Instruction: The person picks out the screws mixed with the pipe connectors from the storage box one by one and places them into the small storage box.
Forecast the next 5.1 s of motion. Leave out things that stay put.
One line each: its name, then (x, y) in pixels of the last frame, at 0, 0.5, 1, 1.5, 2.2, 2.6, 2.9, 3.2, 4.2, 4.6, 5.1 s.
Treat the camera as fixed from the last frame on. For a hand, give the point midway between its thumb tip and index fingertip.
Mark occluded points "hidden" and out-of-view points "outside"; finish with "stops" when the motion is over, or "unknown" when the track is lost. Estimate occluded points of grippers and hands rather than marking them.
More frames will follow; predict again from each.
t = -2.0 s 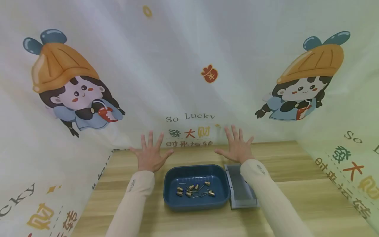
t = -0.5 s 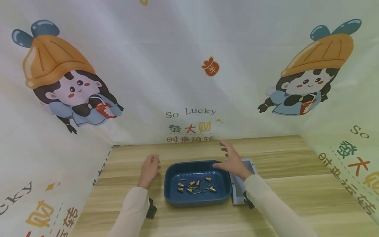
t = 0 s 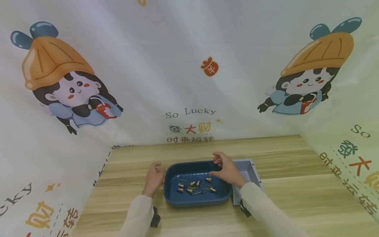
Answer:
thin dark metal screw: (205, 190) (205, 190) (205, 190) (205, 190) (204, 190) (204, 189) (204, 190) (203, 190) (201, 188) (203, 182) (210, 174)
left hand: (161, 163) (162, 169) (164, 171) stops
right hand: (205, 159) (201, 168) (198, 174) (198, 178) (198, 183) (198, 183) (198, 183) (197, 183) (198, 181) (199, 175) (205, 169)

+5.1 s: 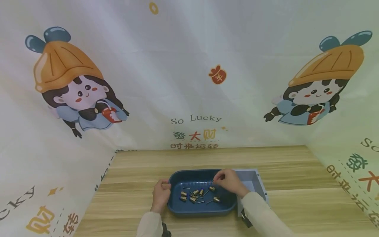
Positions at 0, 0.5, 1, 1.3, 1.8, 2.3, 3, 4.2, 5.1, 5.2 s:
thin dark metal screw: (214, 182) (229, 179) (240, 179) (242, 181) (242, 182) hidden hidden hidden hidden hidden
right hand: (209, 177) (222, 173) (232, 174) (234, 176) (234, 177) (234, 177) (223, 174) (205, 182) (203, 191) (203, 192)

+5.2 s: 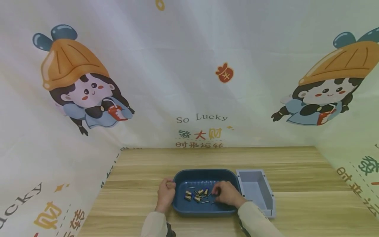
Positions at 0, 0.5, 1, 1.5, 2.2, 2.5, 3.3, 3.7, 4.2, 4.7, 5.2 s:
thin dark metal screw: (213, 201) (213, 201) (211, 201) (206, 196) (210, 189) (213, 185) (225, 177) (232, 175) (240, 176) (245, 177) (249, 179)
right hand: (208, 192) (209, 194) (207, 195) (203, 189) (206, 181) (210, 179) (220, 174) (226, 172) (235, 172) (239, 172) (242, 174)

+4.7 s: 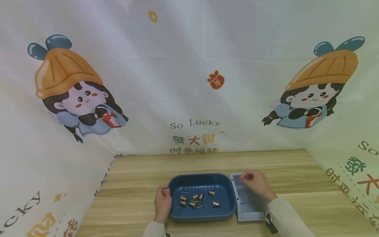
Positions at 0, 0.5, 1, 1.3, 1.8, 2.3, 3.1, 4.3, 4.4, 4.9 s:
thin dark metal screw: (239, 180) (243, 181) (242, 183) (241, 184) (239, 186) (238, 188) (242, 196) stops
right hand: (233, 175) (236, 177) (235, 179) (234, 179) (232, 181) (231, 182) (231, 180) (209, 177) (207, 178) (201, 184)

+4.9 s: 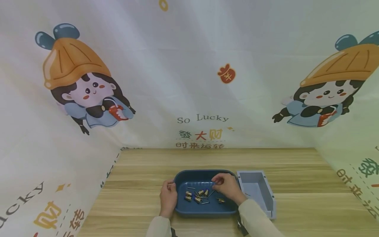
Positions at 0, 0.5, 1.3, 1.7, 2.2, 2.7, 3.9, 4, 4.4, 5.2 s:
thin dark metal screw: (205, 203) (205, 203) (205, 203) (205, 203) (206, 202) (204, 198) (220, 180) (223, 178) (230, 176) (243, 176)
right hand: (207, 180) (203, 186) (202, 195) (202, 195) (203, 194) (204, 193) (218, 176) (219, 175) (227, 173) (240, 173)

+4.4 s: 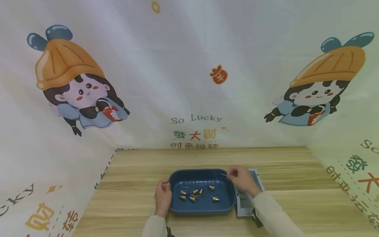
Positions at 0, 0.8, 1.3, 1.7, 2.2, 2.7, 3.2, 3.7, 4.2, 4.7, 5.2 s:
thin dark metal screw: (224, 174) (237, 174) (239, 176) (239, 179) (239, 180) (239, 181) (239, 182) hidden hidden hidden hidden
right hand: (221, 172) (234, 172) (236, 175) (235, 176) (235, 177) (235, 177) (234, 175) (229, 173) (223, 173) (216, 175) (211, 179)

